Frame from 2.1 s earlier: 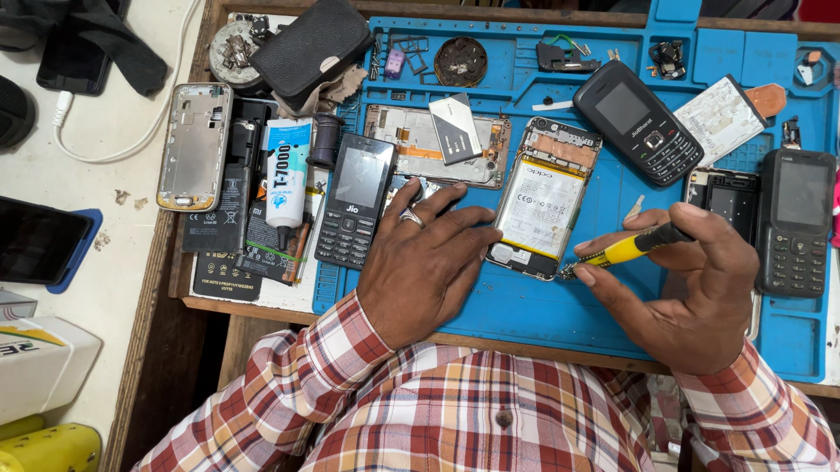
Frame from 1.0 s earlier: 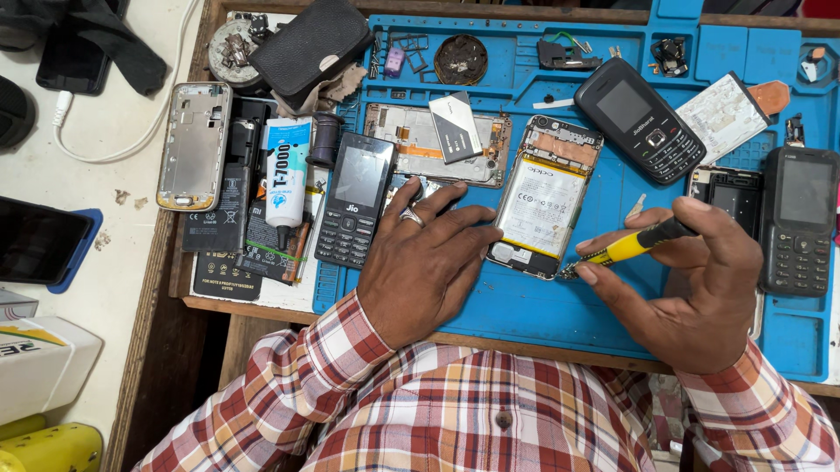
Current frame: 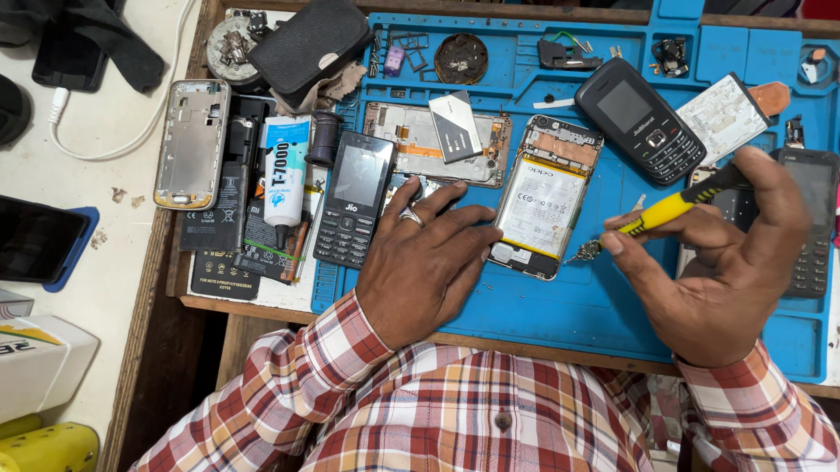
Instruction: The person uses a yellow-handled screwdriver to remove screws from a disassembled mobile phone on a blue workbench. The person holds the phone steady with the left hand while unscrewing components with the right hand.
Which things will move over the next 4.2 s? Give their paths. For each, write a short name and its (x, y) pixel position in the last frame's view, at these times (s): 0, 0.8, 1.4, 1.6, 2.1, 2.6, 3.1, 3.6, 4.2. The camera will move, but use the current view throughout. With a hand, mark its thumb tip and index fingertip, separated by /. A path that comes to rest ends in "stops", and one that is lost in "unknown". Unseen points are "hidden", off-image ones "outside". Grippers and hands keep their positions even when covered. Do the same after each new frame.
yellow and black screwdriver: (663, 211) (642, 214) (720, 192) (737, 190) (778, 181) (669, 193) (645, 195) stops
left hand: (478, 258)/(493, 237) (479, 259)/(494, 238) (490, 261)/(497, 238) (500, 270)/(500, 248) (507, 273)/(504, 249) (501, 270)/(497, 249) (501, 269)/(497, 248) (499, 265)/(497, 248) (497, 264)/(497, 248)
right hand: (622, 237)/(743, 162) (606, 238)/(705, 168) (662, 218)/(812, 135) (682, 214)/outside (715, 206)/outside (625, 226)/(743, 127) (607, 231)/(708, 131) (606, 230)/(709, 128) (603, 229)/(700, 129)

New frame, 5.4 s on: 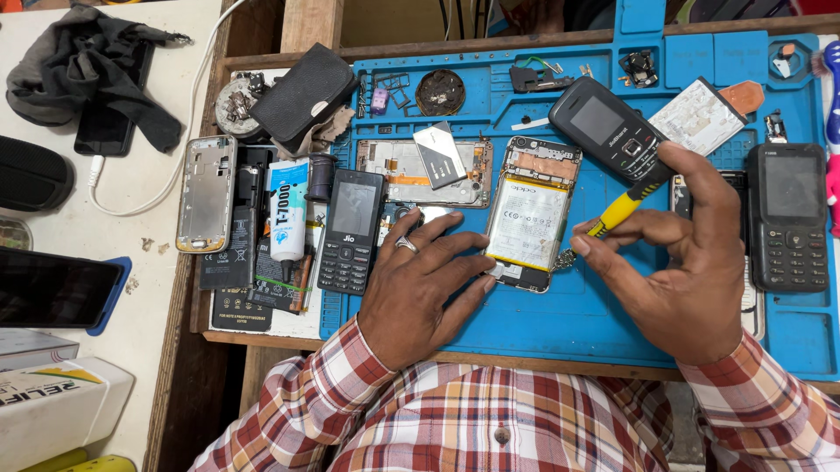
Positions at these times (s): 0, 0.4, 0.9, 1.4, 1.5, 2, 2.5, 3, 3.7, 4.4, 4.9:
yellow and black screwdriver: (618, 211) (605, 252) (592, 269) (588, 282) (606, 273) (626, 257) (619, 260) (614, 261) (598, 260) (594, 258) (599, 252)
left hand: (485, 285)/(485, 270) (506, 327)/(491, 285) (502, 334)/(490, 318) (504, 337)/(490, 315) (504, 337)/(493, 301) (495, 308)/(487, 282) (495, 304)/(488, 283) (492, 298)/(487, 283) stops
right hand: (589, 243)/(666, 151) (573, 279)/(658, 190) (548, 294)/(576, 269) (547, 293)/(582, 270) (571, 290)/(621, 241) (596, 266)/(676, 209) (592, 271)/(671, 215) (589, 274)/(664, 218) (571, 281)/(635, 218) (570, 285)/(622, 217) (572, 280)/(644, 211)

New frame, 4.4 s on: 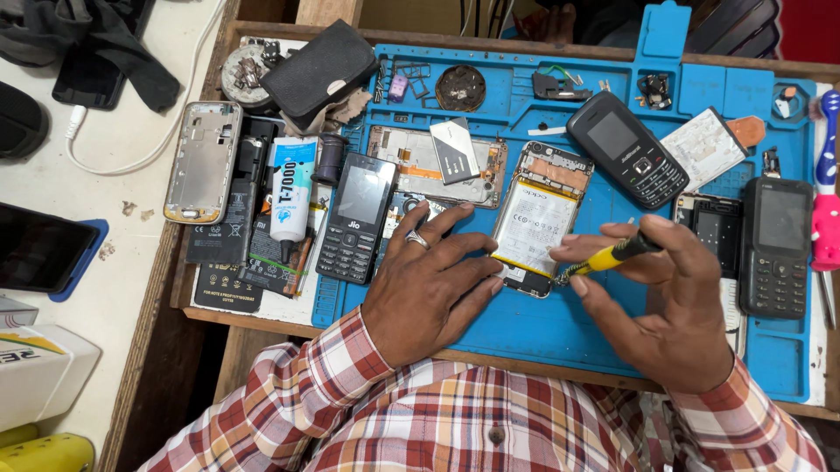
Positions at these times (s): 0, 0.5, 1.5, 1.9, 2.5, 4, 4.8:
yellow and black screwdriver: (604, 258) (610, 252) (616, 237) (612, 244) (605, 250) (601, 254) (651, 240)
right hand: (574, 283)/(640, 220) (577, 279)/(663, 215) (589, 265)/(658, 196) (582, 267)/(662, 204) (573, 272)/(652, 213) (572, 285)/(643, 223) (615, 263)/(703, 200)

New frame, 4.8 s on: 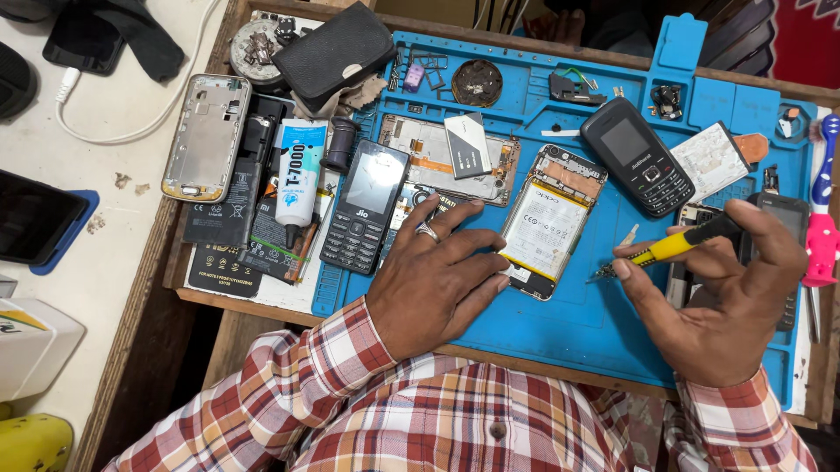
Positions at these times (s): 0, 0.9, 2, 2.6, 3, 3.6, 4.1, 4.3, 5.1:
yellow and black screwdriver: (668, 246) (613, 255) (632, 279) (631, 270) (621, 272) (618, 271) (617, 275) (622, 270) (613, 281)
left hand: (502, 284)/(498, 270) (514, 340)/(504, 321) (514, 331)/(496, 316) (509, 312)/(495, 296) (509, 311)/(495, 295) (504, 304)/(497, 284) stops
right hand: (627, 267)/(727, 209) (571, 285)/(668, 204) (578, 292)/(620, 270) (596, 282)/(690, 234) (589, 282)/(677, 237) (590, 297)/(664, 240) (583, 296)/(665, 241) (589, 295)/(671, 236) (578, 305)/(652, 254)

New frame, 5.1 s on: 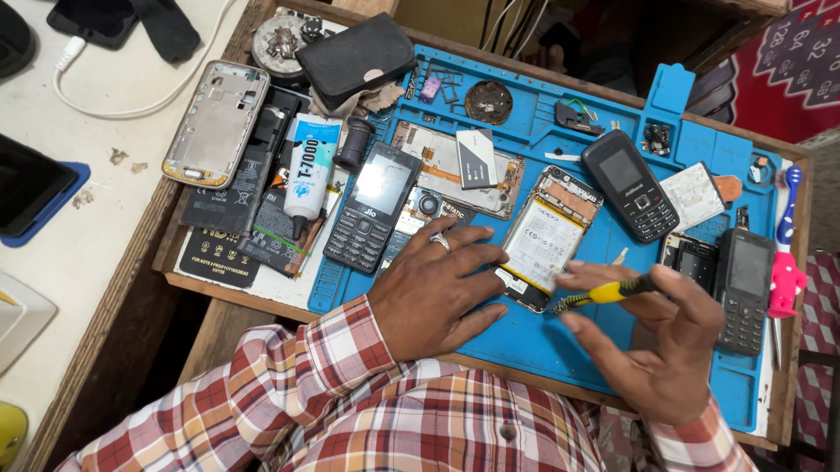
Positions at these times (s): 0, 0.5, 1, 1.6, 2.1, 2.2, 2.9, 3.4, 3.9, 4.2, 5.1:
yellow and black screwdriver: (606, 292) (608, 291) (620, 288) (623, 289) (632, 295) (633, 286) (623, 291) (646, 296) (600, 301) (607, 297) (626, 314)
left hand: (499, 315)/(494, 292) (500, 314)/(494, 293) (508, 306)/(503, 281) (507, 305)/(503, 282) (506, 305)/(504, 286) (506, 306)/(504, 287) (505, 304)/(503, 286) (503, 303)/(500, 284) (501, 303)/(500, 282) (503, 311)/(501, 294) (511, 339)/(507, 329)
right hand: (569, 315)/(647, 268) (569, 308)/(658, 262) (582, 304)/(667, 249) (590, 312)/(678, 258) (594, 310)/(690, 253) (593, 307)/(691, 252) (582, 311)/(681, 256) (594, 309)/(699, 261) (571, 319)/(658, 274) (576, 313)/(640, 281) (576, 320)/(618, 298)

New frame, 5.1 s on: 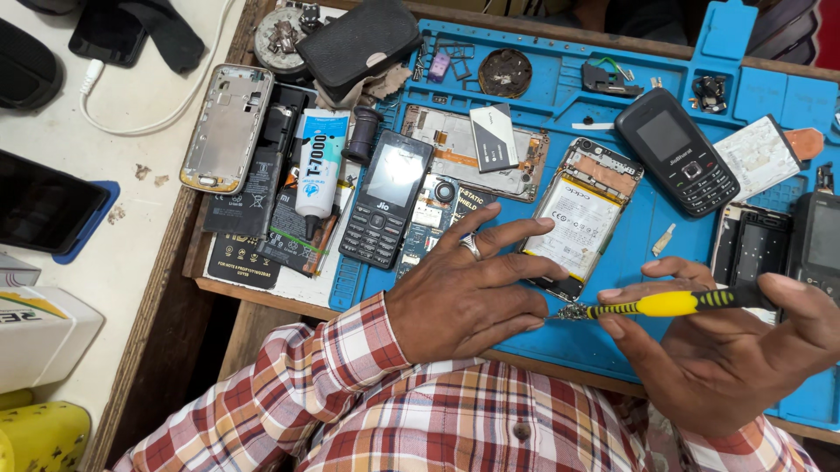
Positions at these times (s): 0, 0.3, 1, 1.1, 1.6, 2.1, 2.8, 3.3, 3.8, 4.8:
yellow and black screwdriver: (665, 304) (666, 307) (676, 319) (676, 319) (668, 330) (688, 314) (650, 266) (638, 264) (628, 260) (621, 247)
left hand: (535, 333)/(531, 323) (536, 329)/(534, 319) (539, 328)/(538, 319) (539, 327)/(538, 319) (541, 327)/(536, 319) (541, 324)/(547, 311) (524, 286)/(528, 264) stops
right hand: (610, 311)/(653, 287) (609, 317)/(676, 280) (615, 324)/(646, 312) (617, 326)/(653, 311) (651, 389)/(622, 322) (624, 309)/(768, 292) (618, 274)/(734, 242) (609, 275)/(703, 233) (603, 275)/(692, 228) (584, 269)/(676, 212)

